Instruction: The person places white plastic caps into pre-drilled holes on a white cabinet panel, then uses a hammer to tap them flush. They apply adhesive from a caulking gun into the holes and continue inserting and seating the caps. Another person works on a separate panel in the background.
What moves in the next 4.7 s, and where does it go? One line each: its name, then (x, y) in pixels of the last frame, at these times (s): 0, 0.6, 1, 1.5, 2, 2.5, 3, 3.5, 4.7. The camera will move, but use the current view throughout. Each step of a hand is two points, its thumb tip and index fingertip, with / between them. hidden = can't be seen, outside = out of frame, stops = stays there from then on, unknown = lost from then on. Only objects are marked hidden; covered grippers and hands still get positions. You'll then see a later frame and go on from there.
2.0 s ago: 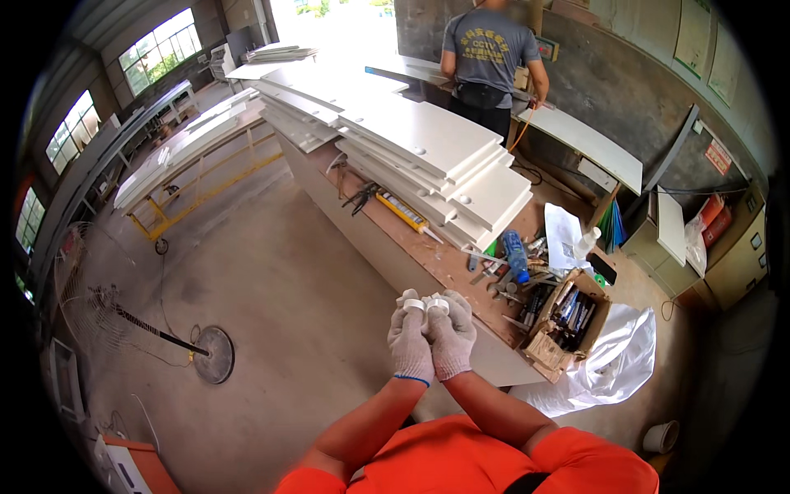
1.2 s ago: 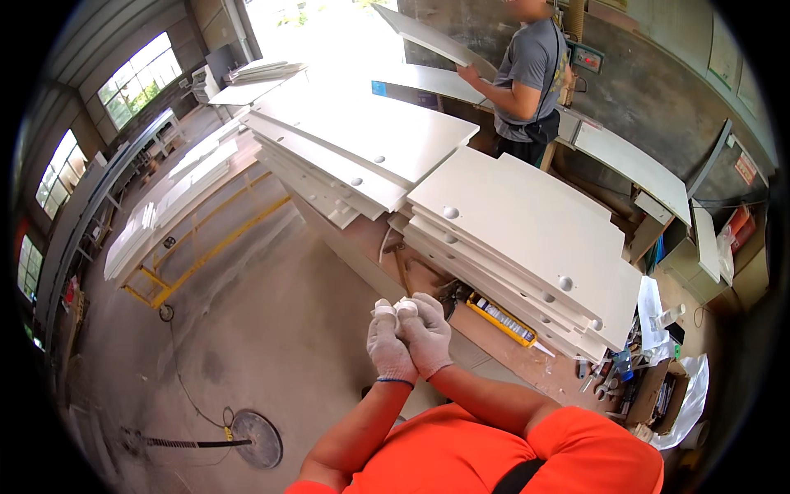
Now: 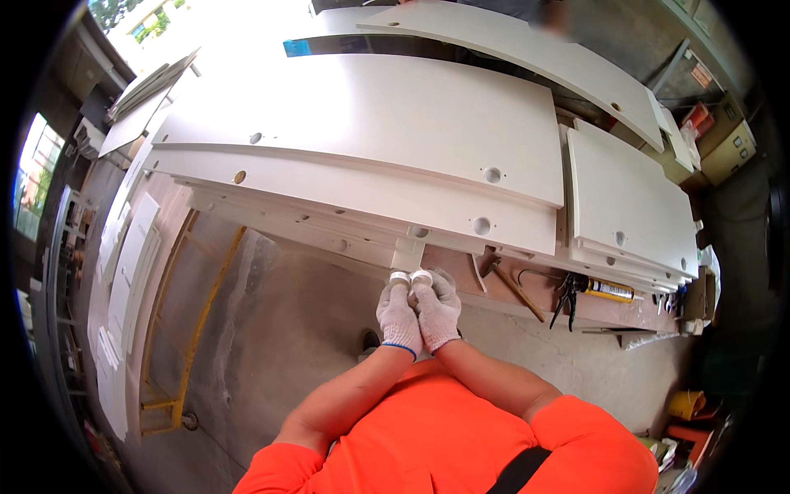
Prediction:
bunch of white plastic caps: (411, 279) (406, 279) (400, 234) (410, 132) (401, 112) (387, 104) (376, 91) (367, 102) (387, 105)
left hand: (399, 282)/(404, 280) (403, 282)/(412, 270) (414, 232)/(419, 225) (404, 131)/(418, 135) (400, 102)/(407, 115) (383, 122)/(380, 117) (366, 137)/(375, 102) (367, 131)/(361, 90) (387, 158)/(405, 114)
right hand: (416, 284)/(414, 279) (420, 292)/(429, 281) (442, 240)/(444, 227) (436, 142)/(437, 134) (435, 113)/(440, 114) (426, 118)/(436, 107) (413, 117)/(419, 102) (397, 94)/(401, 83) (406, 155)/(423, 119)

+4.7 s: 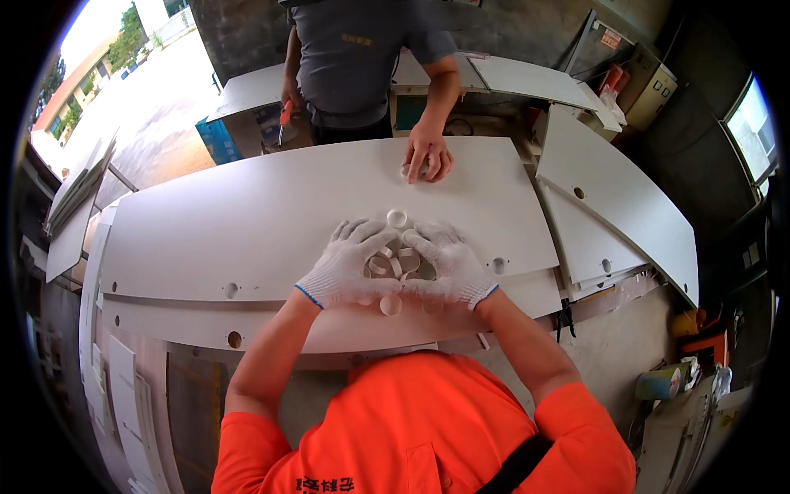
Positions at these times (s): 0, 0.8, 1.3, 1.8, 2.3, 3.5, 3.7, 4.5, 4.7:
bunch of white plastic caps: (397, 259) (394, 279) (402, 292) (407, 293) (394, 290) stops
white plastic cap: hidden hidden hidden hidden hidden (442, 266) (400, 332) (218, 338) (202, 342)
white plastic cap: hidden hidden hidden hidden hidden hidden hidden (345, 326) (302, 332)
left hand: (392, 289)/(390, 233) (396, 338)/(377, 277) (376, 259)/(382, 240) (360, 281)/(364, 256) (382, 343)/(387, 321) (467, 293)/(465, 285) (394, 331)/(393, 329) (228, 345)/(225, 342) (215, 349)/(212, 347)
right hand: (408, 279)/(410, 234) (413, 277)/(414, 239) (415, 241)/(410, 230) (465, 268)/(468, 258) (534, 298)/(538, 287) (524, 311)/(530, 305) (468, 326)/(469, 318) (356, 338)/(349, 336) (317, 343)/(311, 343)

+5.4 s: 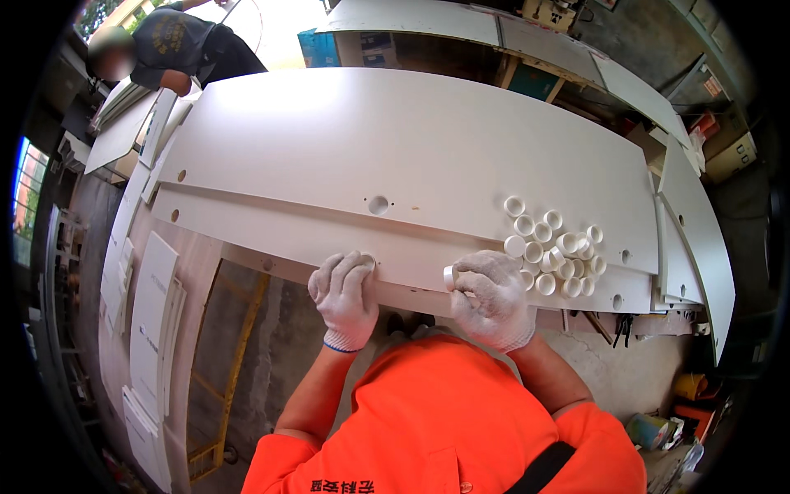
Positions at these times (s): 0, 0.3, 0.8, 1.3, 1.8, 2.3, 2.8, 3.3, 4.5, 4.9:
white plastic cap: (449, 278) (433, 280) (377, 284) (238, 253) (177, 213) hidden hidden hidden hidden hidden
white plastic cap: hidden hidden hidden hidden (353, 168) (186, 177) stops
left hand: (368, 274)/(368, 270) (377, 282)/(372, 265) (371, 325)/(360, 303) (252, 265)/(242, 259) (183, 219)/(182, 215) (200, 226)/(188, 208) (212, 226)/(191, 209) (214, 227)/(189, 210) (365, 234)/(367, 201) (375, 221)/(361, 200)
right hand: (462, 288)/(465, 288) (449, 292)/(449, 292) (407, 302)/(403, 296) (513, 227)/(522, 213) (364, 176)/(361, 175) (205, 175)/(205, 174) (195, 175)/(195, 174) (195, 193)/(197, 174) (610, 276)/(625, 264) (591, 294)/(614, 283)

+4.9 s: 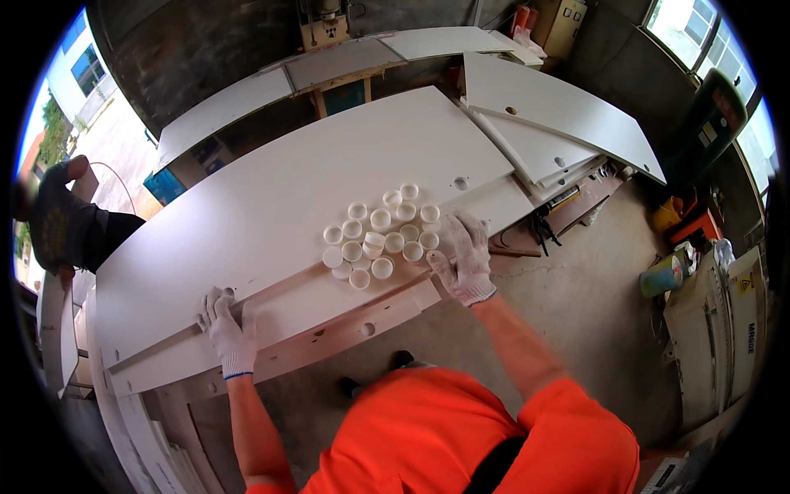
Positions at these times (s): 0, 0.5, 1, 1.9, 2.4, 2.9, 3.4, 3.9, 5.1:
bunch of white plastic caps: (379, 236) (379, 236) (379, 236) (379, 236) (379, 236) (379, 236) (396, 238) (376, 249) (374, 255)
white strip of plastic plugs: (469, 269) (469, 269) (467, 261) (403, 318) (326, 286) (319, 242) (409, 232) (362, 244) (354, 257)
wooden-handled hammer: (512, 252) (512, 252) (512, 252) (512, 252) (514, 250) (527, 262) (516, 191) stops
left hand: (246, 308)/(228, 299) (233, 307)/(216, 304) (228, 311)/(212, 305) (409, 325)/(415, 317) (330, 295)/(335, 289) (327, 259)/(323, 261) (388, 248)/(388, 236) (351, 262)/(344, 253) (345, 272)/(339, 262)
right hand: (442, 243)/(457, 218) (473, 276)/(472, 267) (471, 274)/(470, 271) (437, 340)/(431, 337) (494, 262)/(492, 248) (520, 263)/(520, 255) (452, 219)/(452, 184) (410, 259)/(409, 220) (435, 256)/(445, 219)

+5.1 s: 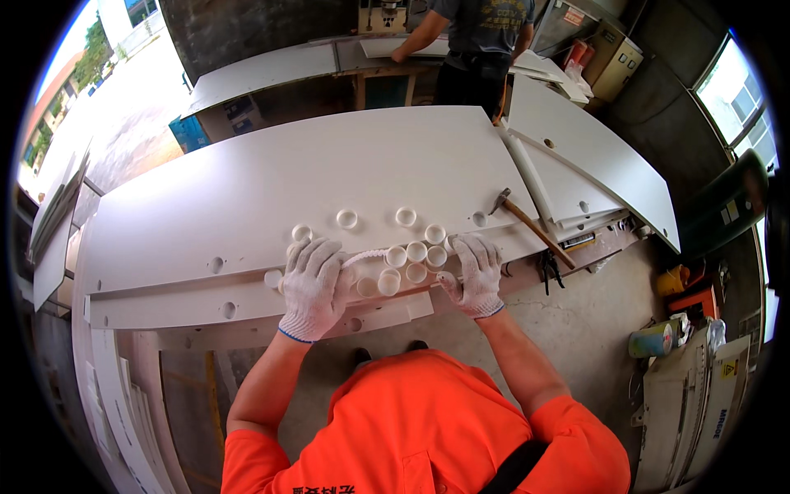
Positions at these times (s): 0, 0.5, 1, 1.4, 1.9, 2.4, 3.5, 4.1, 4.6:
bunch of white plastic caps: (377, 256) (352, 265) (354, 269) (367, 267) (379, 266) stops
white strip of plastic plugs: (355, 258) (288, 237) (257, 268) (362, 267) (360, 262) (451, 218) (458, 214) stops
wooden-handled hammer: (533, 227) (533, 227) (533, 227) (533, 227) (533, 227) (524, 221) (513, 233) (508, 235) (507, 238)
left hand: (343, 268)/(339, 257) (285, 256)/(281, 251) (258, 285)/(256, 280) (342, 281)/(338, 273) (350, 280)/(354, 263) (436, 227)/(430, 221) (450, 210)/(439, 216) (455, 212)/(445, 217) (455, 213)/(447, 216)
right hand: (437, 273)/(456, 238) (366, 280)/(374, 231) (358, 235)/(348, 217) (347, 216)/(349, 215) (488, 252)/(490, 249) (533, 239)/(536, 228) (512, 274)/(519, 240) stops

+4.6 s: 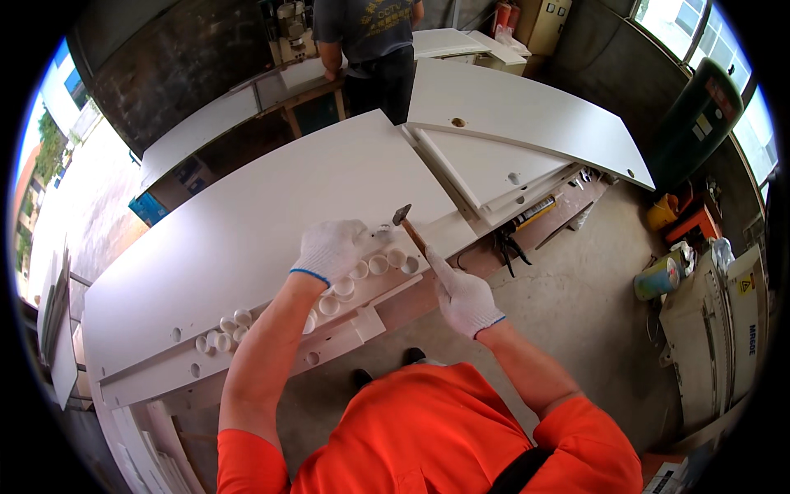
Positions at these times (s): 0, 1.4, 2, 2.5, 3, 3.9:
white strip of plastic plugs: (375, 230) (358, 239) (358, 237) (272, 273) (191, 337) (193, 336)
wooden-handled hammer: (420, 245) (405, 245) (397, 254) (400, 253) (280, 311) (196, 340)
left hand: (363, 233)/(360, 236) (345, 246)/(344, 251) (341, 246)/(338, 250) (262, 292)/(265, 288) (192, 348)/(195, 353) (195, 344)/(196, 351)
right hand: (437, 281)/(432, 244) (424, 292)/(418, 253) (422, 293)/(412, 254) (425, 288)/(418, 249) (327, 354)/(305, 312) (235, 365)/(211, 339)

